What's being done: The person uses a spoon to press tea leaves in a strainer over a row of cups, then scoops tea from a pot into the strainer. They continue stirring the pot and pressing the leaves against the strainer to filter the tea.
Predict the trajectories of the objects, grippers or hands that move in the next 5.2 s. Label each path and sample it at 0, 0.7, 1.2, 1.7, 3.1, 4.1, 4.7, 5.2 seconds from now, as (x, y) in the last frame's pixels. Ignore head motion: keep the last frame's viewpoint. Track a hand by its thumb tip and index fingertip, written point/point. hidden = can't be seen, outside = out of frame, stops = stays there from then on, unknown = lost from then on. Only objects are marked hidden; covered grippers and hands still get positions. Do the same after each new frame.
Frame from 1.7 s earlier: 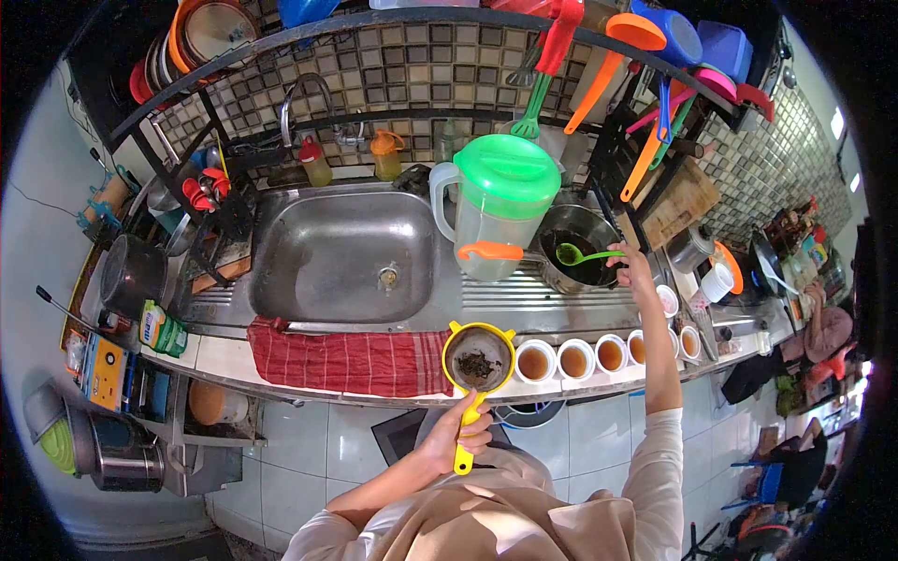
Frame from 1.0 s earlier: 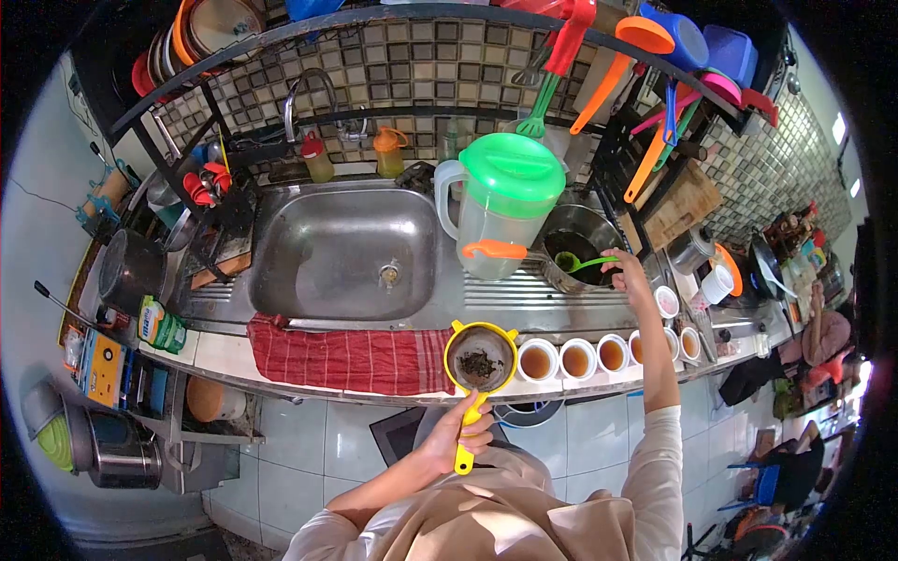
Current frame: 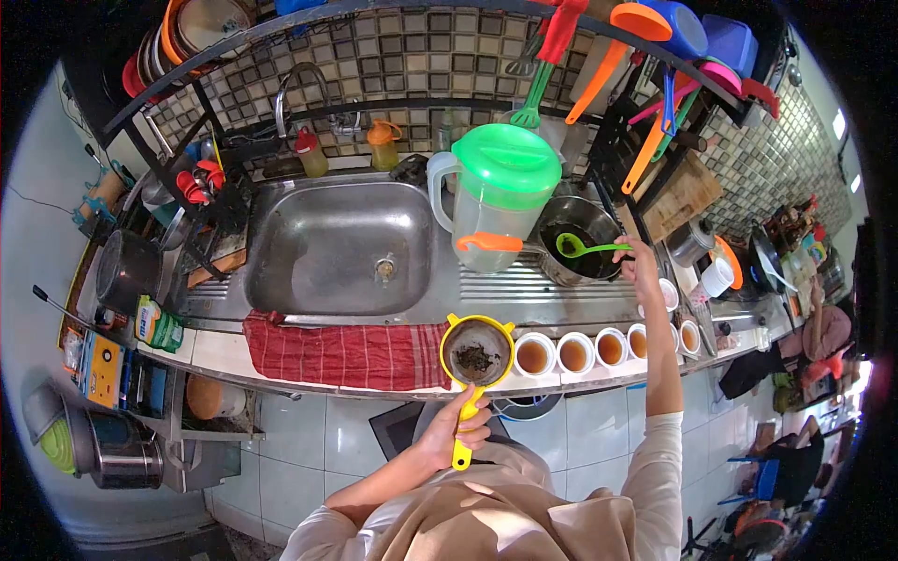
green plastic ladle: (585, 250) (592, 247) (560, 271) (502, 330) (502, 359) (512, 344) (514, 336) (592, 250)
left hand: (470, 386)/(477, 409) (471, 386)/(477, 409) (471, 387)/(478, 409) (471, 387)/(479, 408) (473, 386)/(479, 407) (495, 386)/(497, 400) (484, 395)/(484, 408) (478, 395)/(481, 408)
right hand: (632, 237)/(618, 243) (649, 228)/(635, 236) (631, 231)/(618, 247) (562, 276)/(555, 300) (523, 410)/(531, 400) (567, 418)/(553, 409) (573, 399)/(565, 393) (626, 254)/(616, 258)

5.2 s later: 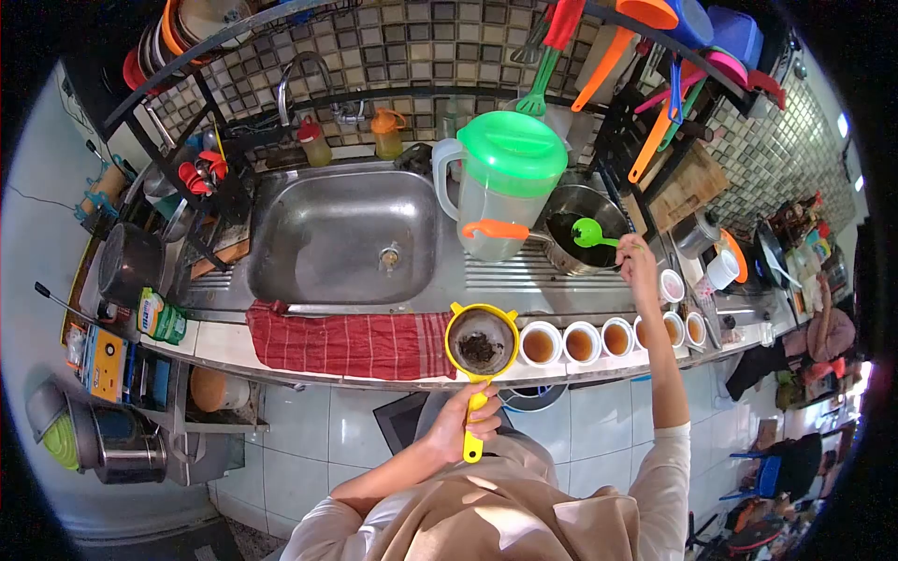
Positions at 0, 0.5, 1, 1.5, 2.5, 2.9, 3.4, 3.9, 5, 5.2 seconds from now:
green plastic ladle: (599, 238) (595, 243) (594, 245) (594, 247) (601, 236) (596, 242) (563, 263) (509, 321) (556, 273) (589, 239)
right hand: (633, 242)/(623, 247) (625, 238)/(613, 239) (631, 236)/(620, 238) (629, 239)/(618, 242) (652, 228)/(640, 231) (653, 228)/(641, 234) (638, 237)/(626, 247) (577, 287)/(567, 300) (615, 283)/(607, 292) (634, 249)/(623, 256)

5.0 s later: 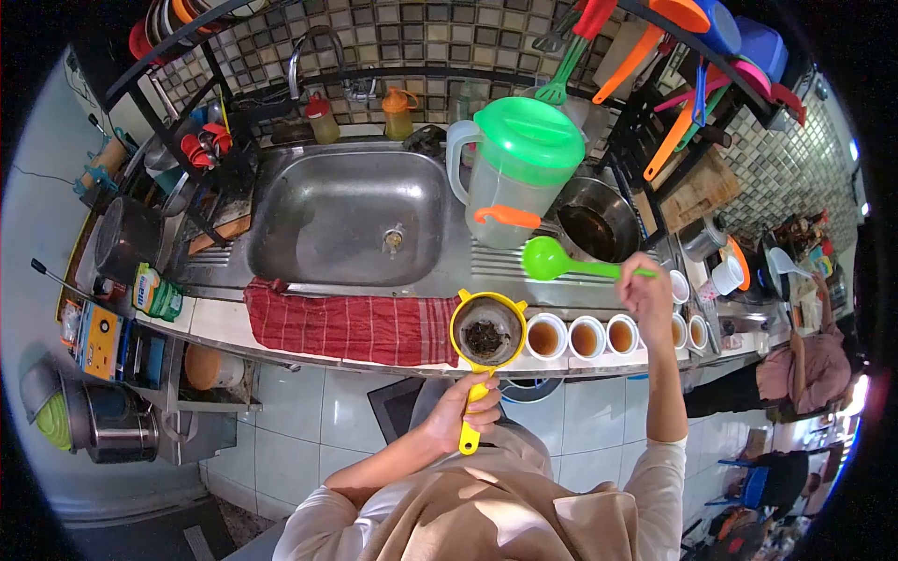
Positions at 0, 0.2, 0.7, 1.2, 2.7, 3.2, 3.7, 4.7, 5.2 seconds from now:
green plastic ladle: (570, 265) (603, 233) (601, 251) (596, 256) (612, 243) (603, 239) (602, 238) (604, 236) (558, 270)
right hand: (630, 280)/(620, 288) (648, 248)/(637, 253) (633, 251)/(624, 252) (628, 256)/(618, 254) (636, 231)/(624, 236) (641, 235)/(631, 234) (643, 233)/(632, 234) (664, 224)/(652, 230) (640, 240)/(628, 254)

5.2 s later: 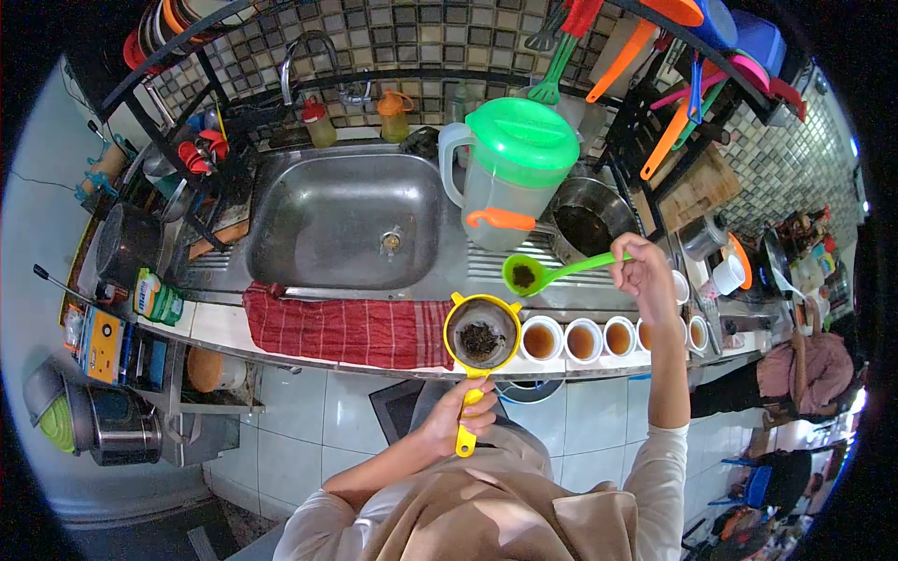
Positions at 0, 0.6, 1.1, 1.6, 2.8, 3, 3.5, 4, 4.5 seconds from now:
green plastic ladle: (550, 273) (509, 318) (504, 317) (507, 303) (614, 233) (613, 235) (608, 245) stops
right hand: (634, 243)/(621, 256) (569, 310)/(558, 320) (569, 344)/(555, 348) (589, 336)/(574, 339) (652, 243)/(640, 245) (642, 245)/(631, 243) (625, 248)/(618, 251) (641, 243)/(630, 242) (630, 246)/(619, 242)

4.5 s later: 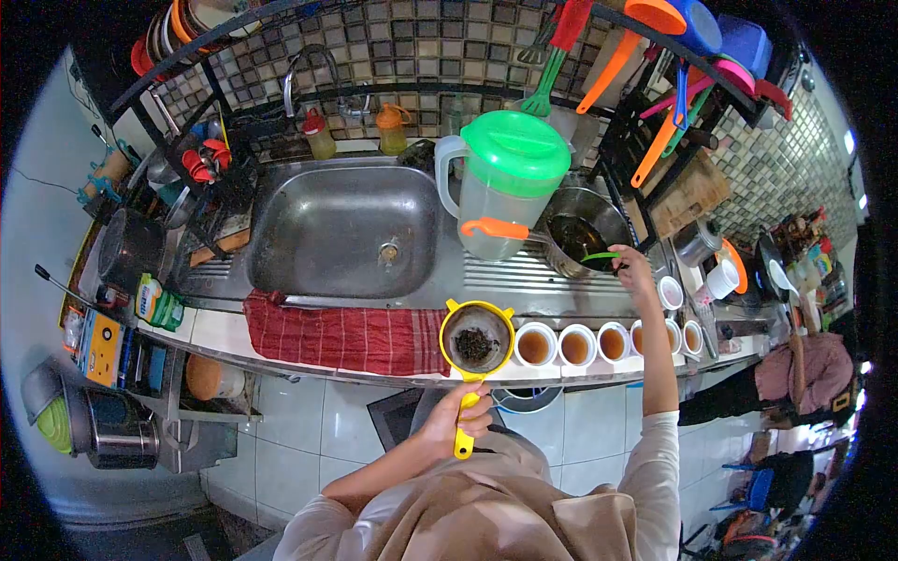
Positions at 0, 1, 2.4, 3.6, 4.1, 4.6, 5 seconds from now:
right hand: (622, 253)/(612, 249) (633, 247)/(621, 245) (630, 254)/(620, 250) (629, 250)/(618, 251) (633, 249)/(622, 248) (636, 245)/(625, 244) (640, 241)/(630, 242)

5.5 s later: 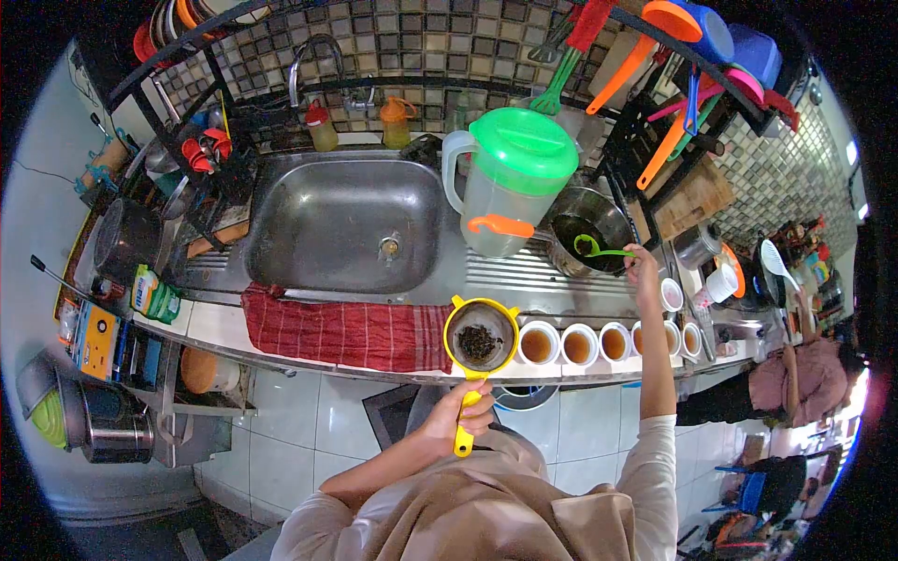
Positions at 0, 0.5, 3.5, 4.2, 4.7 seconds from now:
green plastic ladle: (599, 252) (600, 249) (596, 246) (593, 246) (563, 269)
right hand: (636, 248)/(626, 249) (633, 247)/(623, 247) (641, 242)/(630, 243) (656, 233)/(642, 239) (645, 242)/(631, 254)

